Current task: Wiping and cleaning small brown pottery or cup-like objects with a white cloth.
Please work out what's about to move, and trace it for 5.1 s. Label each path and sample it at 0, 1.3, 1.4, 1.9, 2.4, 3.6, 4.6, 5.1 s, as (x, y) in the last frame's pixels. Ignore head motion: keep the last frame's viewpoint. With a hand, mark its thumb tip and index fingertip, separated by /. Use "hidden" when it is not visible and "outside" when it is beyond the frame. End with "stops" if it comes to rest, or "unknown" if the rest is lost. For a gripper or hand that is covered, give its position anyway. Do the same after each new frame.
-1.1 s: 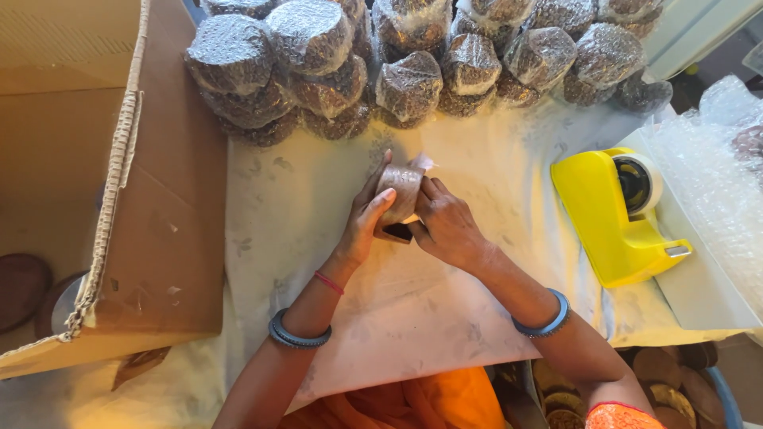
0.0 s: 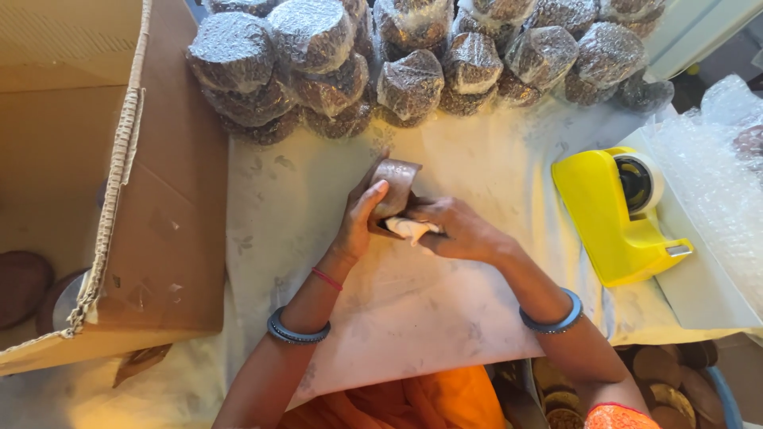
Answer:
small brown cup: (395, 197) (398, 197) (399, 197) (398, 197) (411, 205) (399, 198) stops
white cloth: (411, 228) (420, 174) (418, 172) (418, 227) (433, 182) (423, 198) (414, 199) (412, 200)
left hand: (381, 182)/(387, 151) (391, 183)/(403, 164) (393, 186)/(396, 159) (389, 189)/(395, 165) (405, 196)/(414, 176) (378, 177)/(403, 170) (374, 174)/(405, 166) (373, 172)/(408, 163)
right hand: (419, 235)/(399, 222) (433, 215)/(416, 195) (433, 216)/(416, 199) (422, 244)/(402, 222) (436, 199)/(423, 164) (422, 204)/(409, 175) (418, 224)/(395, 177) (416, 230)/(387, 192)

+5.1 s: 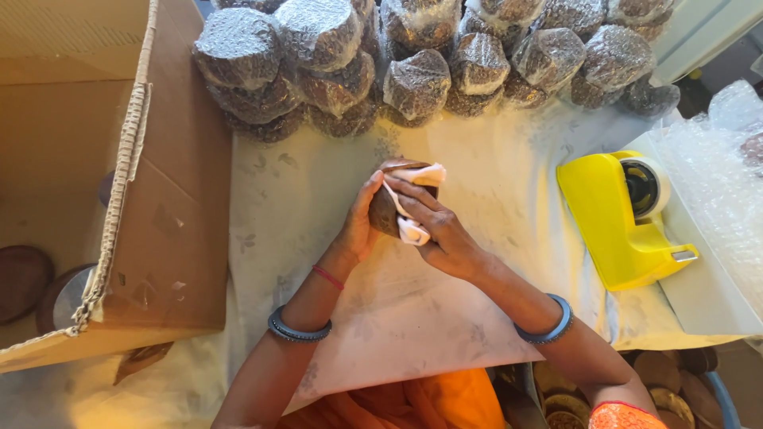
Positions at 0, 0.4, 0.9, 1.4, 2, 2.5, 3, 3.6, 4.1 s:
small brown cup: (398, 198) (401, 200) (410, 210) (418, 207) (396, 198) stops
white cloth: (416, 200) (411, 212) (424, 176) (440, 187) (425, 187) (419, 216) (419, 234) (442, 201) (453, 175)
left hand: (377, 171)/(412, 163) (381, 175)/(407, 170) (408, 193)/(420, 174) (411, 201)/(415, 165) (373, 171)/(405, 174) (394, 185)/(404, 164) (399, 201)/(392, 146) (384, 184)/(397, 163) (374, 172)/(399, 173)
right hand: (419, 230)/(391, 192) (433, 245)/(406, 232) (434, 199)/(421, 163) (434, 198)/(436, 174) (423, 211)/(415, 185) (424, 225)/(412, 186) (409, 238)/(399, 225) (422, 198)/(423, 186) (448, 188)/(450, 171)

